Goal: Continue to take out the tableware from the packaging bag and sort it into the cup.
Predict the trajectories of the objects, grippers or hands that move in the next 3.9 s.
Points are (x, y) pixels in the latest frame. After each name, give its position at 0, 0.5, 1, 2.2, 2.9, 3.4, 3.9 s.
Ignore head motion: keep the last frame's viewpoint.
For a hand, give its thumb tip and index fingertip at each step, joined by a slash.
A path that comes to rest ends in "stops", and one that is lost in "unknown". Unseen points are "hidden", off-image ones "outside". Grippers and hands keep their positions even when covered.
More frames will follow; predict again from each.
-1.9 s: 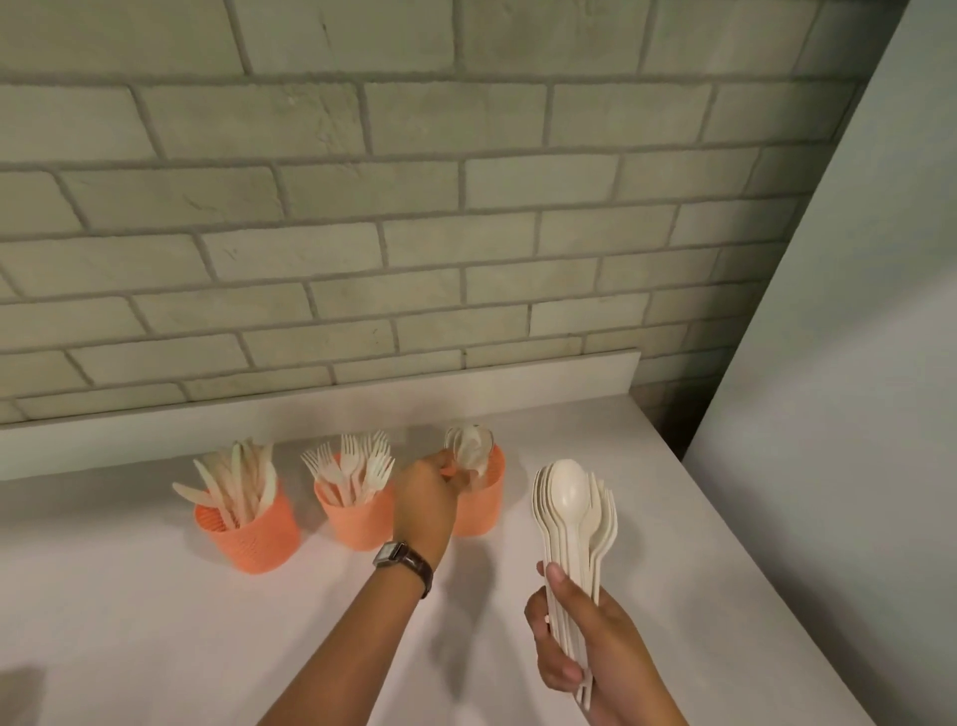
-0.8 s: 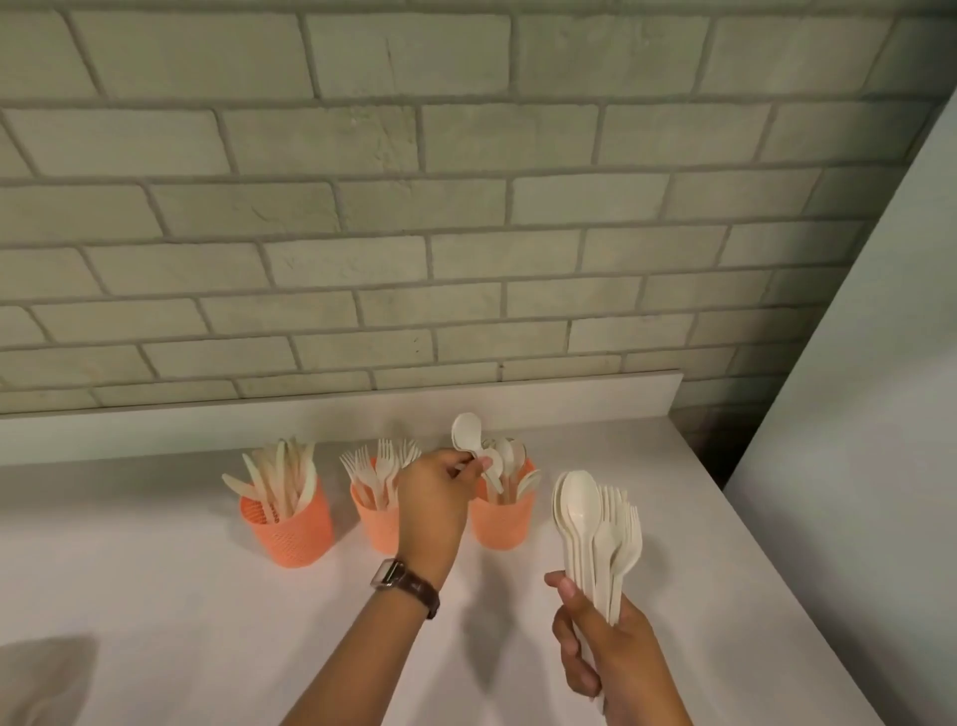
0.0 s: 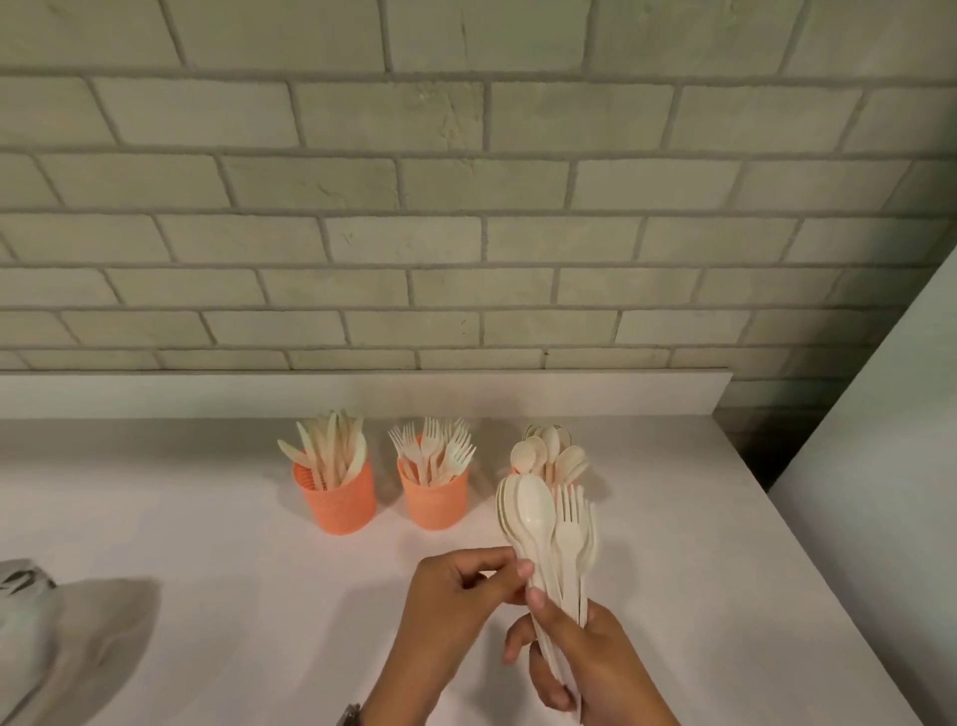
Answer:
bunch of plastic spoons and forks: (553, 569) (614, 563) (669, 554) (619, 554) (572, 553) (546, 577) (514, 607)
stack of white plastic spoons: (534, 554) (513, 505) (551, 460) hidden hidden hidden hidden
white plastic spoon: hidden (595, 540) (637, 536) (544, 464) hidden hidden hidden
left hand: (533, 569)/(537, 582) (519, 508)/(535, 515) (547, 468)/(546, 467) (533, 475)/(530, 463) (490, 612)/(507, 603) (502, 615)/(510, 606) (504, 617)/(518, 604)
right hand: (528, 594)/(490, 595) (571, 574)/(553, 583) (642, 547)/(608, 564) (568, 589)/(584, 584) (587, 546)/(546, 591) (526, 587)/(506, 606) outside/(464, 597)

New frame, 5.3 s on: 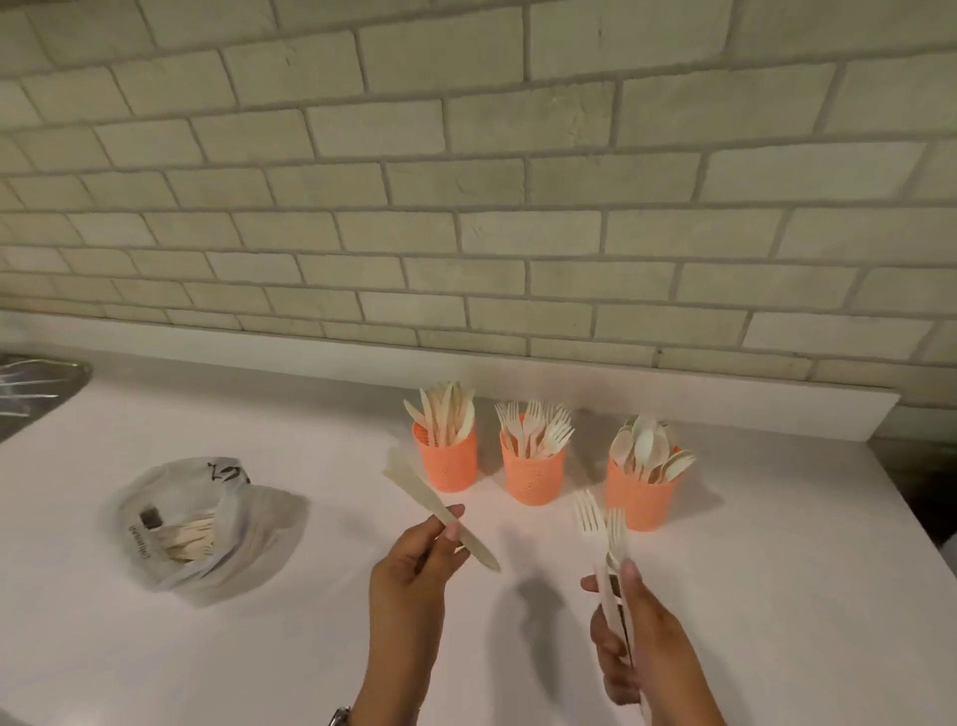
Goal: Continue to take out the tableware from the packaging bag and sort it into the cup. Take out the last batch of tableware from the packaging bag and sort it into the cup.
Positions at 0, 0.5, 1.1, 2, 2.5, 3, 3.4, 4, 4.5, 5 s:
bunch of plastic spoons and forks: (610, 576) (526, 542) (534, 405) (521, 400) (521, 393) (507, 420) hidden hidden hidden hidden
cream plastic knife: (443, 515) (411, 394) hidden hidden hidden hidden hidden hidden hidden hidden
left hand: (454, 528)/(465, 509) (419, 407)/(419, 407) (375, 455)/(385, 439) (334, 479)/(346, 456) (337, 476)/(345, 458) (318, 476)/(322, 456) (143, 497)/(151, 485) (134, 510)/(170, 473) (118, 530)/(145, 468) (202, 543)/(227, 518)
right hand: (618, 572)/(578, 601) (489, 562)/(497, 550) (516, 416)/(516, 427) (517, 420)/(513, 408) (504, 419)/(516, 394) (494, 388)/(527, 383) (369, 447)/(362, 441) (228, 530)/(217, 503) (232, 535)/(231, 481) (224, 530)/(212, 470)

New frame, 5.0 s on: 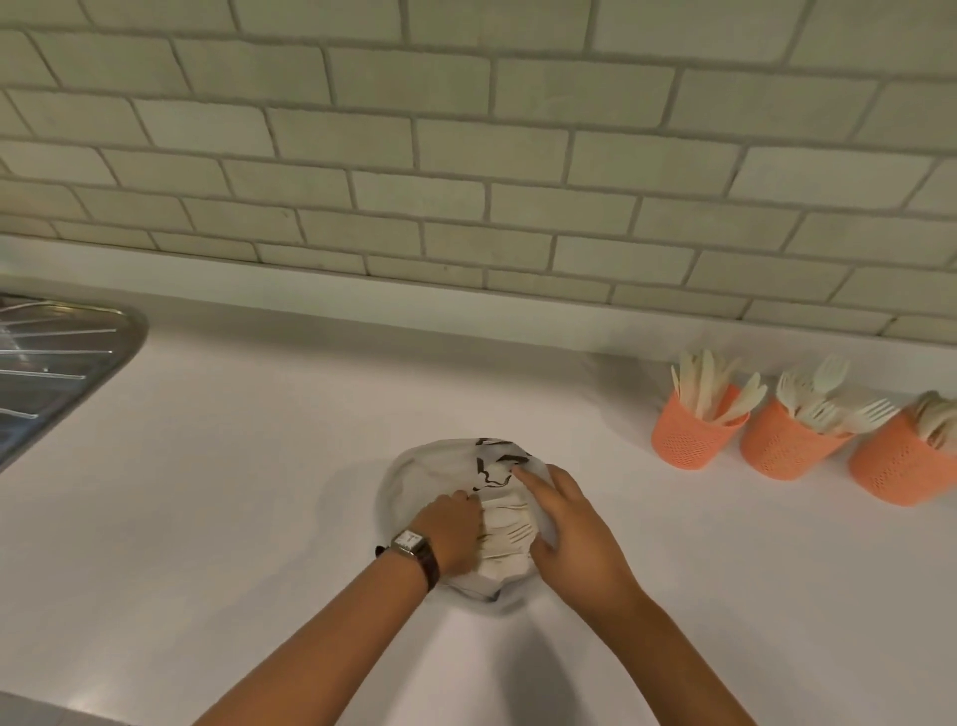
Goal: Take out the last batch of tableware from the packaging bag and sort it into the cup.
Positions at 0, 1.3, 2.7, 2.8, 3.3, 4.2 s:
translucent plastic bag: (471, 516) (485, 527) (418, 516) stops
bunch of plastic knives and spoons: (501, 527) (504, 525) (818, 487) (861, 482) outside outside
left hand: (472, 544)/(477, 510) (454, 532)/(465, 519) (869, 542)/(887, 549) (926, 540)/(923, 519) outside outside/(949, 575)
right hand: (546, 534)/(509, 462) (574, 527)/(548, 448) (912, 620)/(810, 585) (937, 619)/(829, 586) outside/(924, 535) outside

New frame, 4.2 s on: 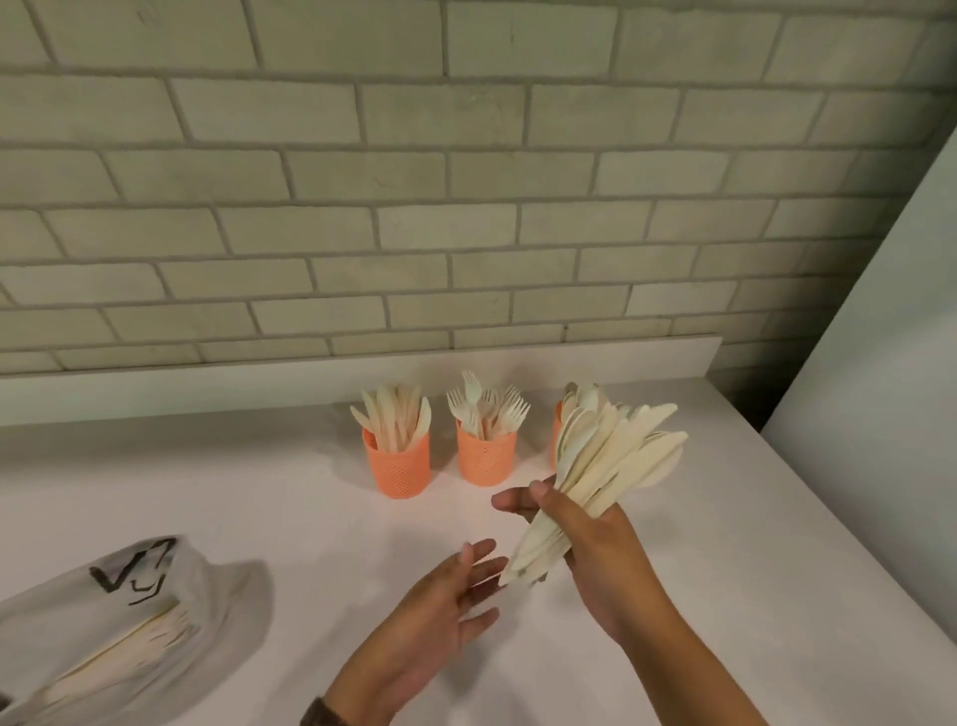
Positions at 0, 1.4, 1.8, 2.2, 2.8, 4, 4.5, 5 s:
bunch of plastic knives and spoons: (591, 482) (687, 475) (693, 472) (699, 469) (731, 477) (654, 498) (581, 480) (495, 470)
few white plastic spoons: hidden (631, 475) (634, 464) (628, 470) (558, 386) hidden hidden hidden
cream plastic knife: hidden hidden hidden hidden hidden (592, 477) (378, 406) (373, 420)
few cream plastic knives: hidden hidden hidden hidden hidden hidden (546, 477) (465, 462)
left hand: (486, 544)/(506, 544) (637, 491)/(656, 487) (653, 483)/(668, 479) (643, 488)/(669, 487) (574, 392)/(583, 410) (600, 485)/(590, 476) (388, 408)/(393, 411) (383, 425)/(384, 413)
right hand: (527, 482)/(522, 486) (662, 498)/(634, 503) (661, 487)/(648, 531) (663, 488)/(641, 503) (696, 492)/(681, 499) (633, 502)/(616, 504) (565, 496)/(562, 529) (479, 477)/(476, 498)

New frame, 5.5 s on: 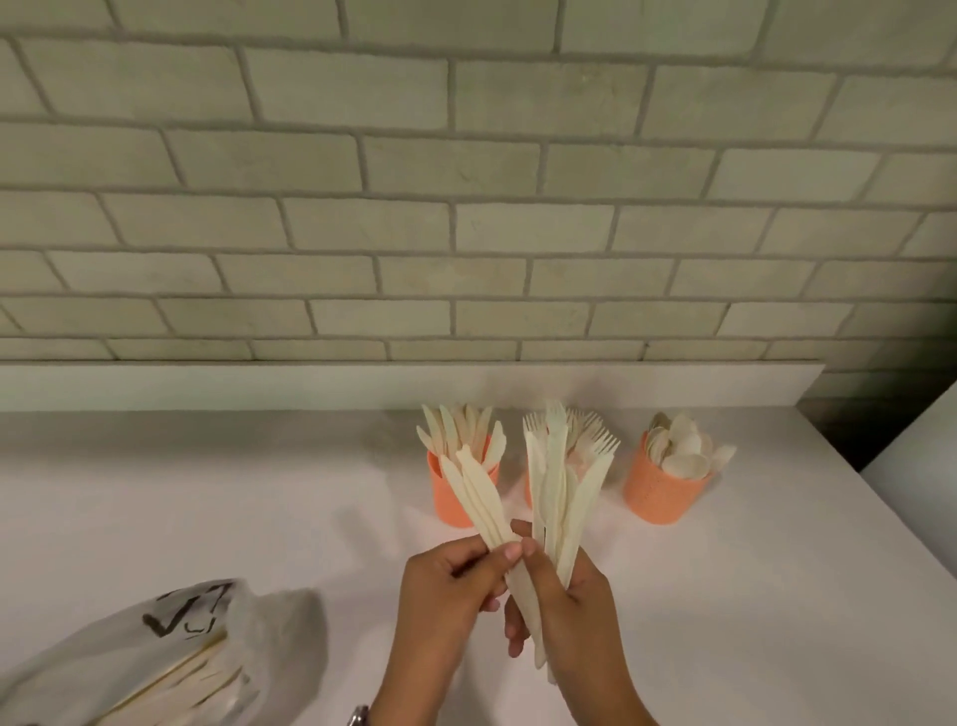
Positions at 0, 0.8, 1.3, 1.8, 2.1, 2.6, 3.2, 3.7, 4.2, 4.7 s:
bunch of plastic knives and spoons: (562, 524) (618, 536) (598, 522) (592, 534) hidden hidden hidden hidden hidden hidden
few cream plastic knives: (498, 531) (449, 441) hidden hidden hidden hidden hidden hidden hidden hidden
few cream plastic knives: hidden hidden hidden (574, 517) (528, 484) (456, 444) hidden hidden hidden hidden
cream plastic knife: hidden hidden hidden hidden (610, 515) (608, 523) (570, 530) (476, 442) (450, 450) hidden
white plastic spoon: hidden hidden (620, 539) (612, 552) (632, 548) (628, 542) (599, 550) (615, 549) (631, 548) (763, 471)
left hand: (520, 544)/(527, 548) (458, 456)/(441, 436) (576, 519)/(558, 521) (590, 544)/(598, 530) (543, 503)/(553, 492) (462, 465)/(462, 457) (579, 550)/(575, 544) (488, 465)/(487, 456) (456, 469)/(451, 468) (552, 552)/(573, 544)
right hand: (521, 538)/(501, 532) (578, 558)/(586, 555) (554, 568)/(572, 554) (548, 581)/(563, 531) (602, 545)/(596, 562) (601, 554)/(593, 557) (580, 561)/(572, 569) (602, 560)/(582, 547) (632, 558)/(604, 549) (745, 482)/(760, 480)

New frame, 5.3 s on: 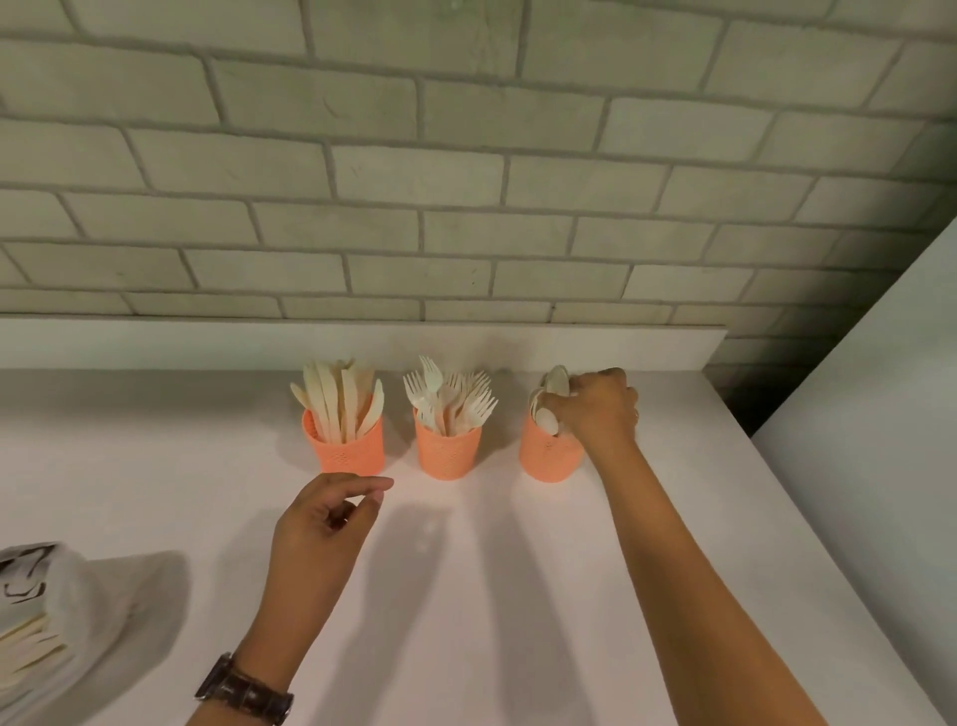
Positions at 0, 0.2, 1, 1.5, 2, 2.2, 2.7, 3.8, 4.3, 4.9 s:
translucent plastic bag: (37, 626) (37, 626) (37, 626) outside (61, 621) (72, 614) (62, 624) (94, 620) (42, 617) (42, 617)
white plastic spoon: (576, 397) (553, 398) hidden hidden hidden hidden hidden hidden hidden hidden
bunch of mixed plastic cutlery: hidden hidden outside outside (44, 630) (82, 621) (46, 631) outside outside (313, 573)
cream plastic knife: hidden hidden hidden hidden hidden hidden hidden outside outside (401, 538)
left hand: (379, 495)/(394, 483) (326, 502)/(341, 491) outside outside outside/(43, 592) (2, 668)/(49, 607) (6, 677)/(2, 639) outside outside (332, 592)/(361, 604)
right hand: (543, 393)/(559, 391) (527, 399)/(540, 368) (16, 652)/outside outside (39, 661)/(56, 550) (52, 656)/(70, 551) (19, 664)/(43, 555) (79, 611)/(94, 546) (17, 580)/outside (356, 571)/(357, 568)

